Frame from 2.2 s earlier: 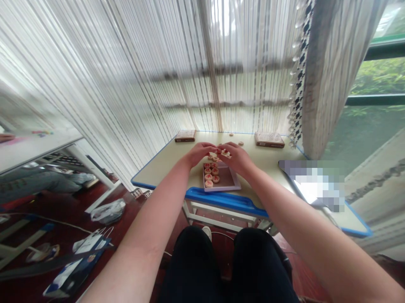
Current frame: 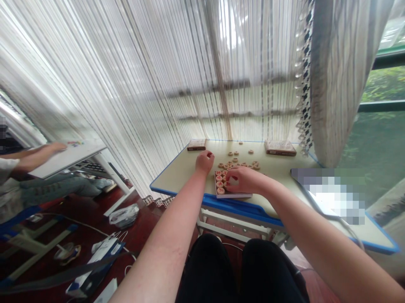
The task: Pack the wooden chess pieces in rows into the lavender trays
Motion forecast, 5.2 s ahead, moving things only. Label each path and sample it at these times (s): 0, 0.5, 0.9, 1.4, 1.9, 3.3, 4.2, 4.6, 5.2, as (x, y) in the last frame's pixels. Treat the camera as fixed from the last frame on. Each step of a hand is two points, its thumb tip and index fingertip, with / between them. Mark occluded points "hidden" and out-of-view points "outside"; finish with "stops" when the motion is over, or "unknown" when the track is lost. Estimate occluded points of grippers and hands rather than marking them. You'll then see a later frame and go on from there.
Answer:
round wooden chess piece: hidden hidden hidden hidden hidden (244, 166) (236, 173) (235, 185) (235, 189)
left hand: (212, 155)/(212, 155) (213, 155)/(213, 156) (213, 155)/(213, 156) (215, 158)/(214, 157) (217, 160)/(217, 160) (220, 157)/(219, 153) (218, 156)/(216, 155) stops
right hand: (230, 187)/(228, 183) (221, 182)/(218, 182) (223, 179)/(219, 180) (229, 185)/(226, 185) (233, 168)/(231, 168) (245, 164)/(242, 166) (236, 177)/(236, 176) (237, 185)/(236, 185) (236, 190)/(235, 186)

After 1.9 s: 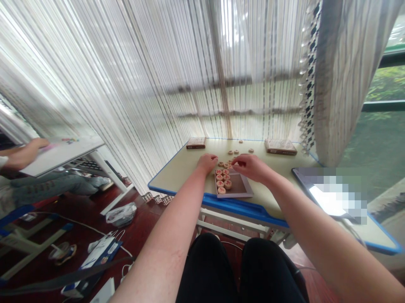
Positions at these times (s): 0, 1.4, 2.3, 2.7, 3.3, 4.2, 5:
round wooden chess piece: hidden (245, 165) (237, 172) (237, 184) (236, 188) (232, 190) (229, 191)
right hand: (235, 167)/(232, 167) (246, 163)/(243, 165) (237, 177)/(237, 175) (238, 185)/(238, 184) (238, 189)/(237, 186) stops

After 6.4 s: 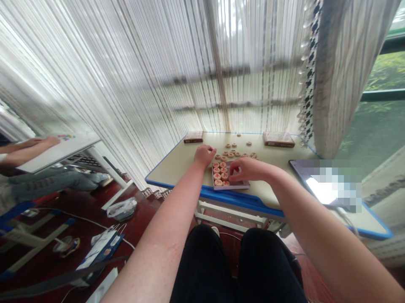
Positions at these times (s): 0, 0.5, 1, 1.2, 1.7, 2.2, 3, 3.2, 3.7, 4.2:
round wooden chess piece: hidden hidden hidden hidden (246, 162) (249, 162) (227, 177) (227, 177) (227, 177) (228, 173)
right hand: (231, 180)/(230, 175) (222, 182)/(220, 183) (222, 176)/(220, 176) (237, 159)/(236, 158) (244, 167)/(245, 165) (248, 167)/(246, 164) (229, 184)/(228, 180) (229, 185)/(229, 181) (229, 186)/(229, 182) (231, 178)/(229, 177)

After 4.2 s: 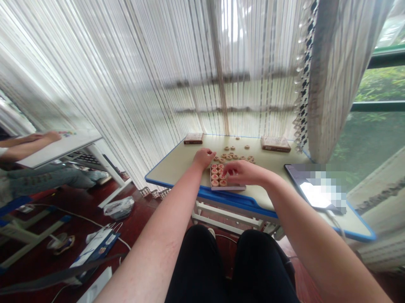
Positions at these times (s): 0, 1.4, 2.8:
right hand: (228, 180)/(226, 178) (226, 181)/(222, 182) (245, 157)/(248, 153)

